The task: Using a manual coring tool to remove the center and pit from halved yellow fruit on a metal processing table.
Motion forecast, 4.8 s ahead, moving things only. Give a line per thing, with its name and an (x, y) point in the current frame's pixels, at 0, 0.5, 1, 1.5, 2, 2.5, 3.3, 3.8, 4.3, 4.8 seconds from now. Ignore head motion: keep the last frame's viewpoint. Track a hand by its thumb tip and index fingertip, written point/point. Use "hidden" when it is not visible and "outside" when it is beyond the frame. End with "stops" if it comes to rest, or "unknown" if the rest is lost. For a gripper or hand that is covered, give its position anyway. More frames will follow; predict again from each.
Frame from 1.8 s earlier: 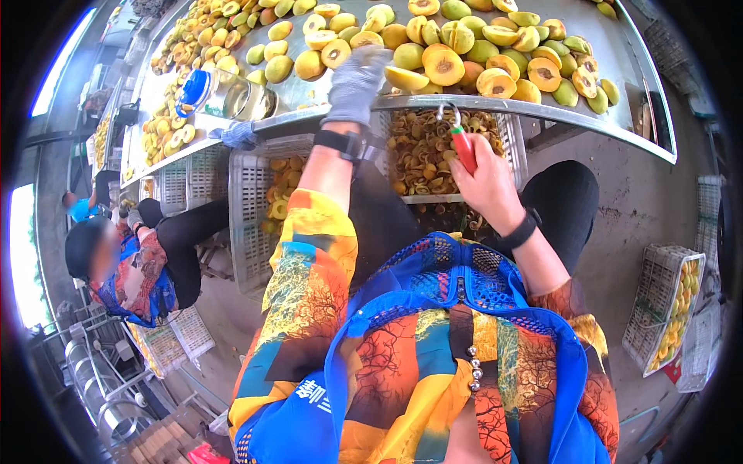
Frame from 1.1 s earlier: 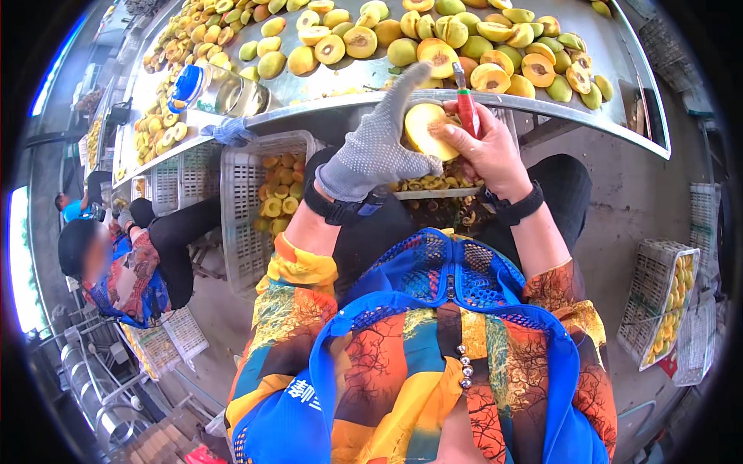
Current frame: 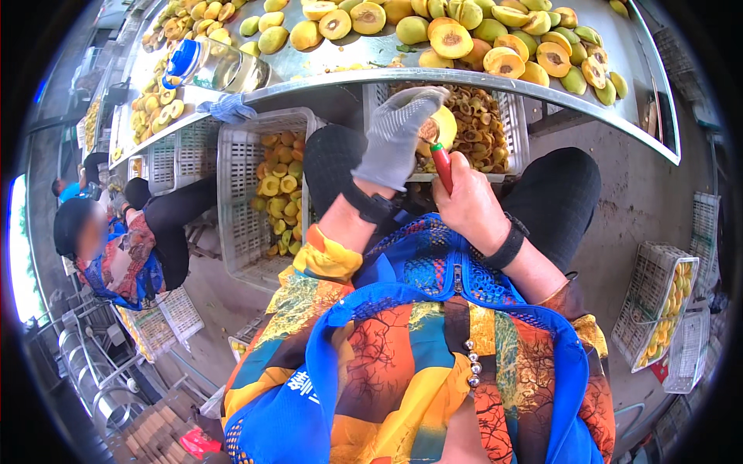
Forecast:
red-handled coring tool: (440, 160) (444, 158) (441, 150) (449, 158) (490, 137) (503, 76) (461, 108) (455, 120) (452, 119) (457, 147)
large yellow peach half: (452, 39) (452, 39) (452, 39) (452, 39) (456, 38) (473, 78) (456, 65) (450, 84) (448, 85) hidden
left hand: (433, 107)/(437, 93) (430, 95)/(441, 96) (421, 90)/(440, 98) (330, 86)/(310, 77) (458, 53)/(447, 30) (455, 66)/(460, 57) (430, 47)/(446, 46) (436, 65)/(451, 69) (433, 65)/(444, 70) (330, 77)/(317, 65)
right hand: (437, 183)/(450, 175) (437, 184)/(438, 180) (437, 185)/(429, 180) (445, 179)/(450, 181) (473, 153)/(484, 147) (476, 77)/(478, 80) (451, 133)/(466, 126) (448, 154)/(448, 147) (454, 150)/(443, 144) (451, 171)/(465, 166)

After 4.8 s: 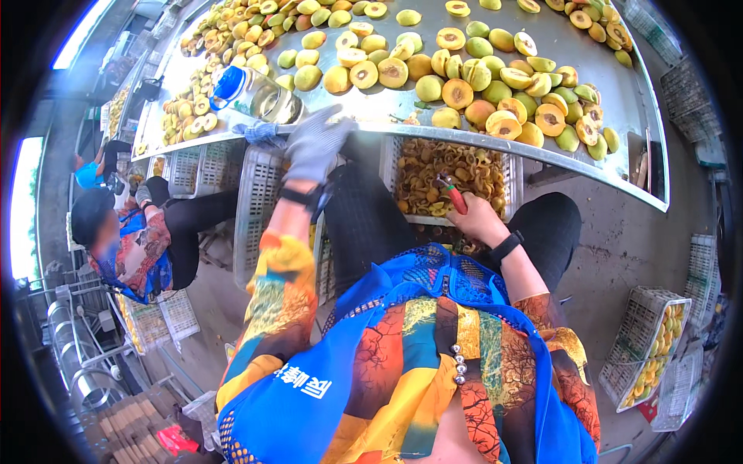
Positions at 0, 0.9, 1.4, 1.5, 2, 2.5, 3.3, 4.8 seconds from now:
red-handled coring tool: (454, 196) (439, 166) (443, 177) (440, 180) (446, 174) (442, 179) (448, 191) (440, 198)
greenish peach half: (430, 88) (420, 140) (436, 147) (435, 153) (432, 150) (436, 153) (441, 164) hidden
left hand: (349, 126)/(338, 113) (399, 122)/(418, 114) (424, 136)/(431, 123) (424, 134)/(435, 129) (404, 124)/(430, 126) (414, 135)/(429, 125) (445, 142)/(458, 151) (399, 116)/(385, 102)
right hand: (447, 217)/(460, 213) (429, 184)/(446, 177) (435, 197)/(449, 193) (435, 202)/(446, 197) (435, 193)/(448, 189) (430, 199)/(446, 196) (442, 213)/(444, 208) (449, 214)/(456, 209)

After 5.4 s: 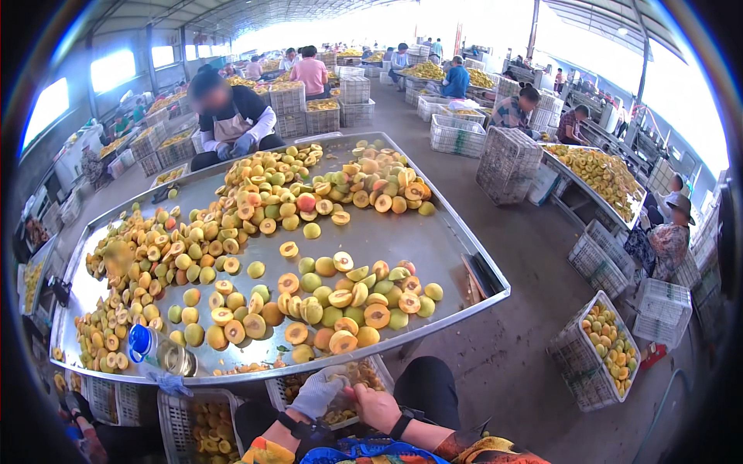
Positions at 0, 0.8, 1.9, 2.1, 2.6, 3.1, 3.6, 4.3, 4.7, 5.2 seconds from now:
red-handled coring tool: (351, 389) (359, 390) (340, 374) (337, 390) (335, 403) (335, 403) (333, 397) (337, 408) (325, 409) (340, 406)
yellow peach half with pit: (297, 333) hidden (313, 372) (316, 378) (318, 388) (318, 391) (318, 383) (324, 393) (320, 391) hidden
left hand: (345, 383)/(346, 374) (310, 341)/(305, 303) (321, 376)/(305, 354) (321, 385)/(303, 358) (300, 364)/(319, 371) (295, 365)/(318, 373) (292, 370)/(309, 364) (315, 371)/(326, 381) (298, 370)/(318, 378) (253, 378)/(244, 372)
right hand: (352, 402)/(360, 399) (354, 400)/(365, 394) (335, 389)/(342, 374) (334, 403)/(340, 391) (347, 417)/(347, 407) (344, 417)/(344, 407) (341, 413)/(343, 404) (347, 423)/(344, 416) (335, 429)/(329, 426) (347, 420)/(352, 409)

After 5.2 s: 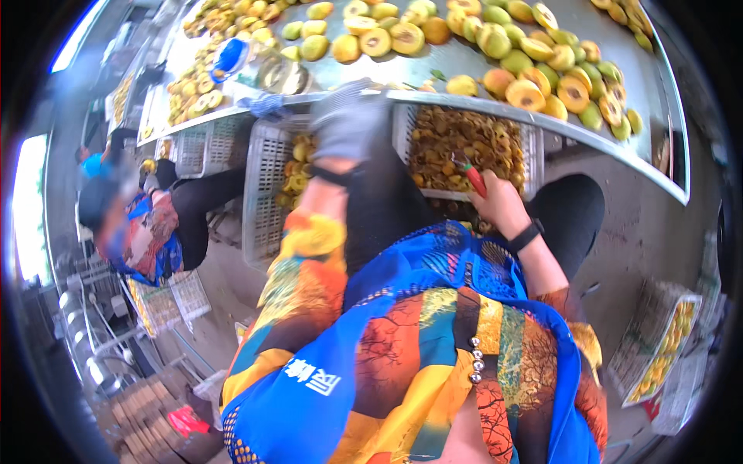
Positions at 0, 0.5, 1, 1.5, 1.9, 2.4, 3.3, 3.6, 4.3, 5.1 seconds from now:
red-handled coring tool: (472, 175) (494, 172) (470, 151) (462, 170) (462, 174) (473, 162) (454, 169) (443, 136) (464, 159) (470, 153)
small yellow peach half: (462, 86) (456, 63) (450, 119) (453, 140) (454, 150) (411, 128) hidden hidden hidden hidden
orange-yellow peach half: (346, 49) (346, 49) (346, 49) (346, 49) (346, 49) (346, 49) (350, 56) (410, 102) (449, 127) (460, 123)
left hand: (382, 101)/(372, 92) (458, 71)/(456, 63) (424, 90)/(441, 92) (437, 89)/(462, 128) (445, 104)/(462, 142) (372, 97)/(409, 112) (346, 60)/(354, 54) (380, 85)/(407, 80) (432, 102)/(448, 95) (444, 113)/(448, 98)
right hand: (472, 197)/(484, 186) (484, 189)/(494, 173) (463, 167)/(477, 162) (463, 190)/(470, 182) (460, 203)/(458, 198) (463, 199)/(459, 193) (452, 187)/(458, 173) (439, 157)/(452, 147) (462, 182)/(473, 173) (462, 175)/(474, 171)

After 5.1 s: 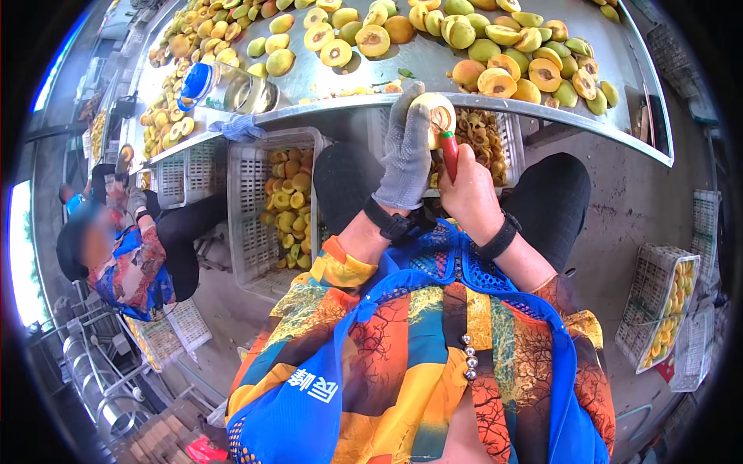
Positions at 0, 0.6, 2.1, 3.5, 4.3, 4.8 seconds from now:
red-handled coring tool: (448, 148) (440, 153) (439, 173) (450, 166) (457, 167) (471, 103)
orange-yellow peach half: (434, 119) (426, 129) (433, 147) hidden hidden hidden
yellow peach half with pit: (336, 53) (336, 53) (336, 53) (336, 53) (340, 47) (433, 101)
left hand: (417, 111)/(419, 95) (410, 106)/(429, 102) (425, 117)/(441, 120) (438, 151)/(439, 134) (357, 65)/(344, 45) (435, 128)/(427, 70)
right hand: (443, 171)/(455, 165) (444, 177)/(453, 168) (437, 201)/(439, 195) (458, 183)/(460, 171) (466, 179)/(464, 161) (438, 123)/(445, 106)

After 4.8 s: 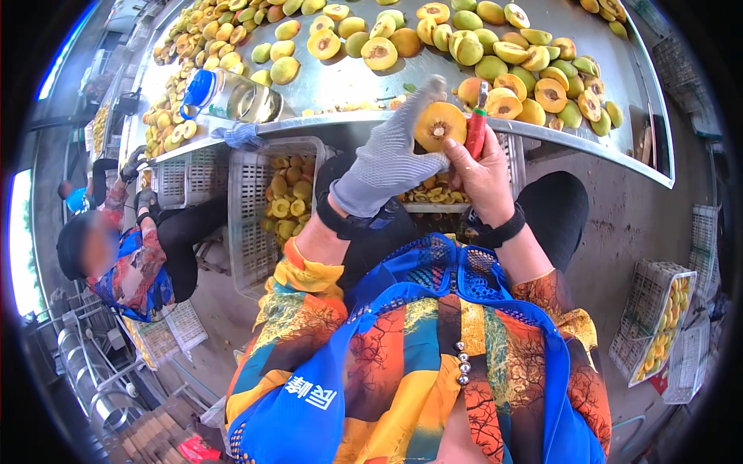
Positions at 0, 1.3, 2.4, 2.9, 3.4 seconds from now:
red-handled coring tool: (477, 125) (452, 182) (444, 193) (444, 195) (447, 186)
yellow peach half with pit: (440, 126) (445, 148) (444, 165) (443, 163) (368, 154)
left hand: (440, 151)/(435, 91) (419, 119)/(442, 121) (439, 132)/(451, 142) (445, 135)/(449, 142) (370, 138)/(375, 140)
right hand: (443, 145)/(451, 126) (445, 204)/(457, 196) (429, 229)/(428, 219) (436, 230)/(428, 222) (437, 225)/(434, 215)

